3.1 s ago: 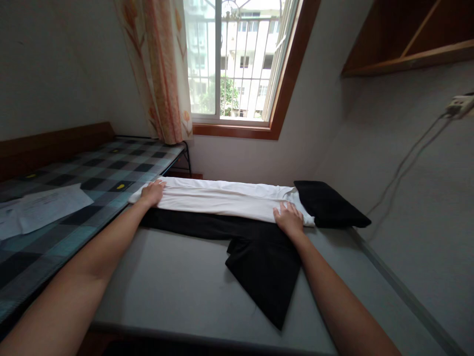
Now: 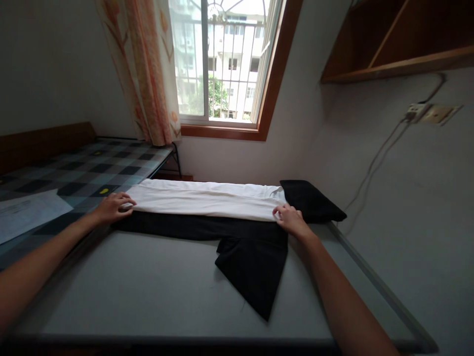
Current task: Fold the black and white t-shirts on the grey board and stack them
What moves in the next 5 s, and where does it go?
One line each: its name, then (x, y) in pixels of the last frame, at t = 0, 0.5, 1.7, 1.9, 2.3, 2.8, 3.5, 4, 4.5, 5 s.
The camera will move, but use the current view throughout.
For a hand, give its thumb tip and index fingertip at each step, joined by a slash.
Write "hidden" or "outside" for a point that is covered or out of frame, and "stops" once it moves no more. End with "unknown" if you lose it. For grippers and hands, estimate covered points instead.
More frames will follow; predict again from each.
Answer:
white t-shirt: (207, 200) (207, 199) (202, 220) (203, 221) (206, 221) (208, 222) (207, 218) (205, 219) (207, 218) (209, 219)
right hand: (281, 218)/(275, 214) (290, 215)/(285, 214) (304, 264)/(300, 269) (295, 234)/(292, 238) (275, 220)/(274, 226) (274, 233)/(272, 232) (274, 227)/(278, 231) (274, 228)/(278, 229) (274, 221)/(277, 227) (273, 223)/(279, 230)

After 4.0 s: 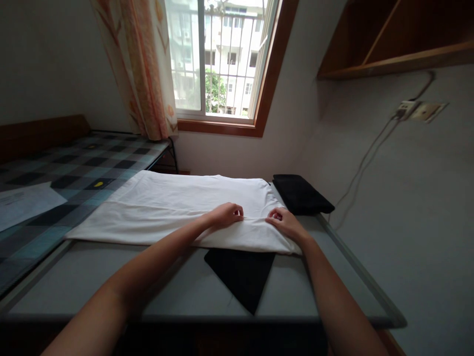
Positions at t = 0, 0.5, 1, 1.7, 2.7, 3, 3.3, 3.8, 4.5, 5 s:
left hand: (243, 218)/(243, 219) (220, 224)/(226, 217) (172, 201)/(167, 207) (126, 192)/(120, 190) (115, 191)/(114, 191) (118, 185)/(112, 185) (161, 187)/(161, 187) (199, 208)/(199, 208) (201, 214)/(203, 210) (206, 224)/(210, 214)
right hand: (265, 218)/(269, 220) (266, 213)/(268, 218) (265, 214)/(270, 221) (265, 215)/(270, 221) (264, 214)/(270, 222) (265, 213)/(271, 221) (266, 212)/(272, 220) (270, 209)/(275, 218) (272, 215)/(276, 220) (270, 214)/(269, 216)

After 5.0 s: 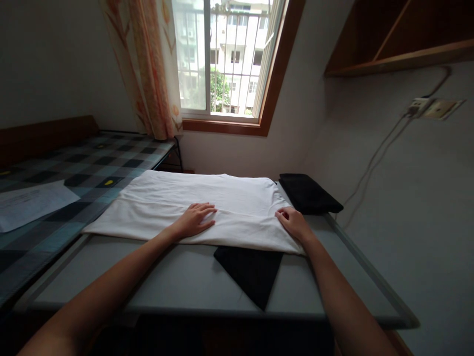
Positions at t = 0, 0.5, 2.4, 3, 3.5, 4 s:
right hand: (277, 213)/(276, 215) (266, 188)/(266, 188) (260, 166)/(257, 163) (240, 179)/(246, 187) (226, 182)/(221, 180) (248, 189)/(250, 186)

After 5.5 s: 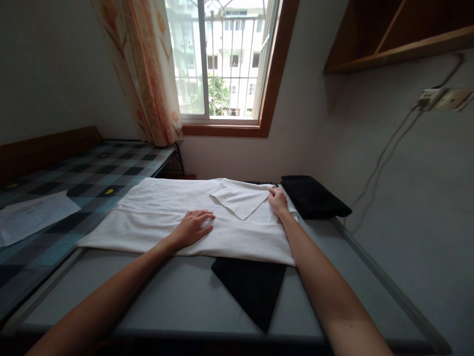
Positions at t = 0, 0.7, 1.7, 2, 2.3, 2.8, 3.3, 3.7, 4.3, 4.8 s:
right hand: (271, 194)/(267, 189) (268, 194)/(270, 184) (264, 197)/(265, 189) (264, 198)/(265, 190) (266, 192)/(269, 183) (257, 188)/(256, 184) (226, 200)/(227, 202) (228, 201)/(226, 204) (244, 208)/(239, 205) (236, 195)/(236, 194)

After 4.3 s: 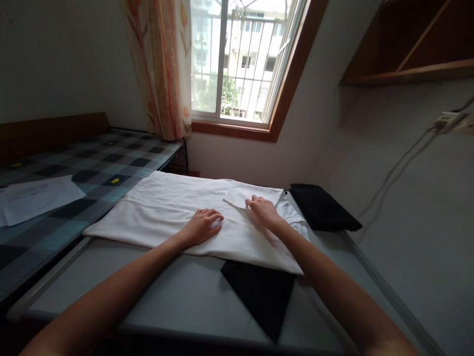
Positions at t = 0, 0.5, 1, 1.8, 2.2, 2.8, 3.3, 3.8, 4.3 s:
white t-shirt: (210, 215) (210, 214) (211, 215) (212, 215) (211, 217) (205, 218) (199, 220) (208, 220) (209, 221)
left hand: (220, 226)/(224, 221) (220, 225)/(223, 221) (220, 226)/(224, 221) (220, 226)/(224, 221) (220, 224)/(223, 218) (200, 182)/(206, 178) (196, 181)/(196, 182) (181, 196)/(179, 197) (181, 187)/(177, 176)
right hand: (254, 211)/(248, 208) (245, 198)/(244, 196) (261, 189)/(260, 188) (272, 191)/(271, 192) (272, 209)/(270, 208) stops

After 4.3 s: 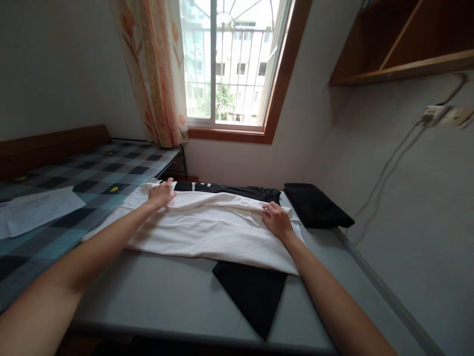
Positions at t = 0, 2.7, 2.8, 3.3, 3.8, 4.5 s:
left hand: (177, 192)/(172, 182) (128, 214)/(126, 206) (134, 212)/(133, 203) (209, 236)/(210, 234) (206, 227)/(210, 229) (203, 227)/(207, 229)
right hand: (266, 212)/(262, 210) (289, 230)/(288, 228) (291, 228)/(288, 224) (287, 232)/(282, 228) (286, 227)/(283, 228) (290, 232)/(287, 230)

